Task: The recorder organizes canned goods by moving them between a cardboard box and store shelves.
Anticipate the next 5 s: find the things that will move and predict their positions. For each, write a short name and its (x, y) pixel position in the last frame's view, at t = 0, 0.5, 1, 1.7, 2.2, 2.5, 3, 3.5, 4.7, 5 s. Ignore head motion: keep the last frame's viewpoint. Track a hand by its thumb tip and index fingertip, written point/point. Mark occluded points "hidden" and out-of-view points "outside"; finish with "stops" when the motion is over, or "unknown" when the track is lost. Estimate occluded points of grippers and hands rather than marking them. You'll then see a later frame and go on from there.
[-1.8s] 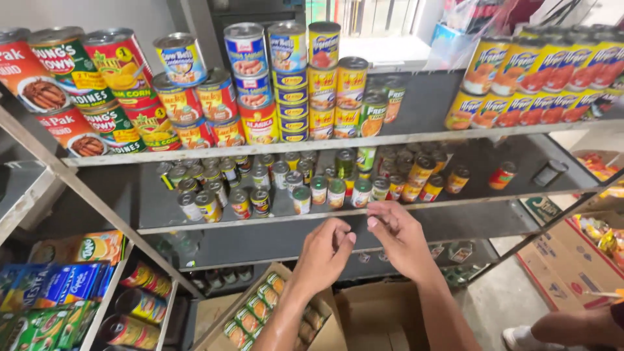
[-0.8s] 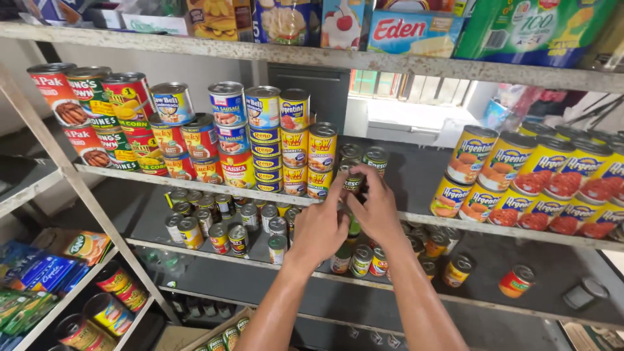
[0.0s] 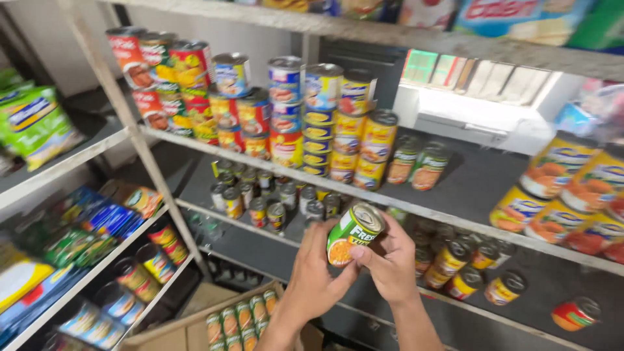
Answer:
green Fresca tuna can: (353, 234) (237, 288) (192, 333) outside outside outside outside outside stops
left hand: (354, 259)/(336, 217) (235, 309)/(232, 284) (181, 343)/(183, 322) outside outside outside outside outside outside outside
right hand: (357, 246)/(367, 212) (218, 298)/(225, 275) (174, 334)/(180, 325) outside outside outside outside outside outside outside

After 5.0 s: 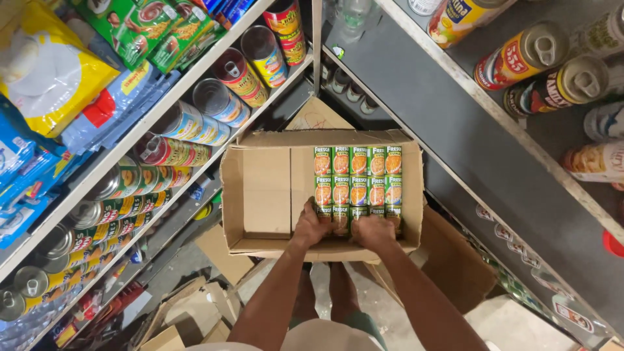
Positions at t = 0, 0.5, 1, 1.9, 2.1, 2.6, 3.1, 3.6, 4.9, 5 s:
green Fresca tuna can: (325, 214) (320, 212) (321, 216) (317, 225) stops
left hand: (334, 222)/(308, 198) (336, 230)/(308, 198) (331, 227)/(311, 197) (319, 216)/(319, 230) (386, 280)/(383, 242) (418, 266)/(437, 233) outside unknown
right hand: (350, 232)/(362, 229) (360, 234)/(365, 225) (373, 234)/(372, 228) (358, 218)/(359, 220) (375, 221)/(348, 218) (520, 325)/(430, 270) outside unknown

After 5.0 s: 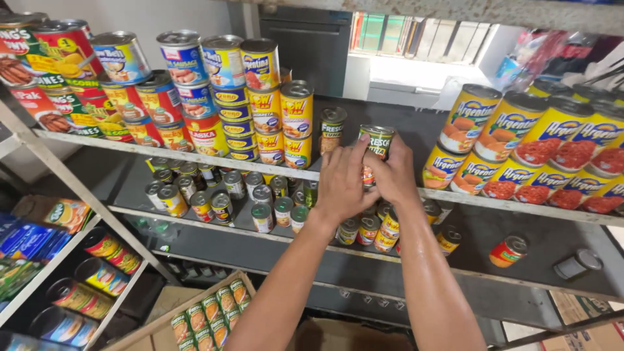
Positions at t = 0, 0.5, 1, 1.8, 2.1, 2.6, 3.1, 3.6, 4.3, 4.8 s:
green Fresca tuna can: (374, 151) (359, 177) (225, 257) (93, 350) outside (148, 350) (167, 339) (172, 337) stops
left hand: (381, 184)/(363, 134) (358, 211)/(345, 165) (218, 298)/(195, 242) outside/(75, 338) outside/(95, 347) outside/(140, 342) (163, 344)/(155, 333) (170, 344)/(167, 341) (169, 340)/(167, 342) (159, 347)/(160, 349)
right hand: (365, 149)/(371, 138) (348, 173)/(356, 161) (217, 252)/(225, 242) (71, 346)/(80, 337) outside/(111, 346) (150, 347)/(158, 340) (167, 345)/(173, 335) (171, 348)/(174, 340) outside/(177, 340) outside/(180, 346)

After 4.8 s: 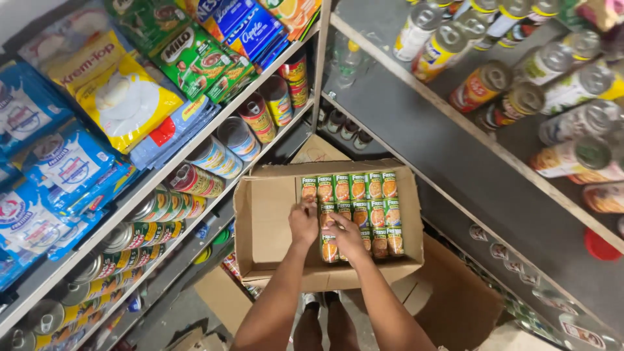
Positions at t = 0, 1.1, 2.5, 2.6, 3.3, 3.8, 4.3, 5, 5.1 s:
left hand: (312, 205)/(311, 207) (606, 333)/(592, 310) unknown
right hand: (330, 225)/(330, 215) (552, 321)/(523, 305) outside outside unknown

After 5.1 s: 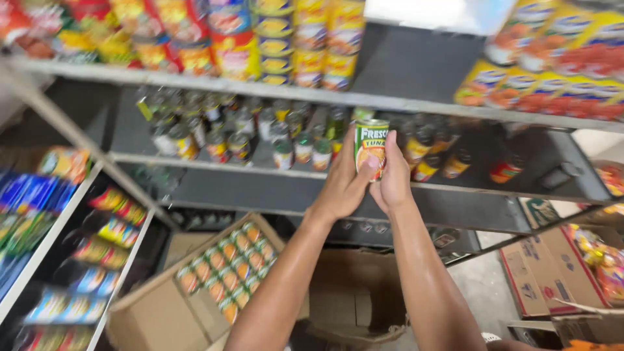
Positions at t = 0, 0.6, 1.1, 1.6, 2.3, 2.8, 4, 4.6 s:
green Fresca tuna can: (371, 149) (213, 253) (182, 294) (195, 289) (202, 285) (203, 286) (195, 299) (195, 299)
left hand: (375, 157)/(360, 123) (187, 255)/(196, 244) (168, 293)/(164, 288) (187, 292)/(185, 283) (199, 281)/(190, 285) (198, 288)/(189, 286) (230, 241)/(238, 248) (354, 191)/(354, 209)
right hand: (395, 134)/(367, 130) (219, 245)/(215, 237) (178, 300)/(179, 287) (191, 293)/(195, 287) (203, 298)/(197, 277) (205, 295)/(198, 277) (225, 238)/(225, 240) (352, 186)/(344, 190)

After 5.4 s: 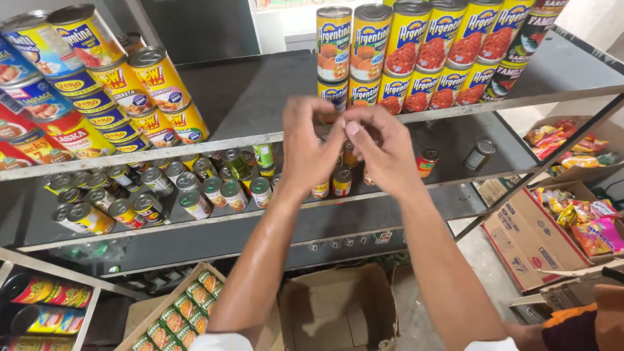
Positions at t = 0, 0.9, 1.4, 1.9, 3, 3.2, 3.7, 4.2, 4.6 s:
yellow Argentina can: (333, 44) (332, 43) (318, 34) (296, 74) (310, 114) (344, 117) (385, 129) (380, 122) (249, 144)
yellow Argentina can: (332, 95) (332, 95) (332, 95) (332, 95) (332, 95) (332, 95) (324, 97) (295, 104) (239, 197)
left hand: (344, 121)/(329, 113) (351, 61)/(332, 39) (337, 51)/(309, 24) (278, 63)/(287, 36) (265, 132)/(288, 77) (316, 128)/(324, 83) (319, 102)/(290, 73) (312, 107)/(279, 78) (248, 205)/(208, 169)
right hand: (351, 125)/(346, 117) (360, 94)/(360, 61) (350, 82)/(355, 46) (337, 68)/(312, 46) (308, 110)/(300, 100) (336, 110)/(330, 100) (386, 110)/(370, 115) (391, 105)/(366, 94) (249, 149)/(243, 121)

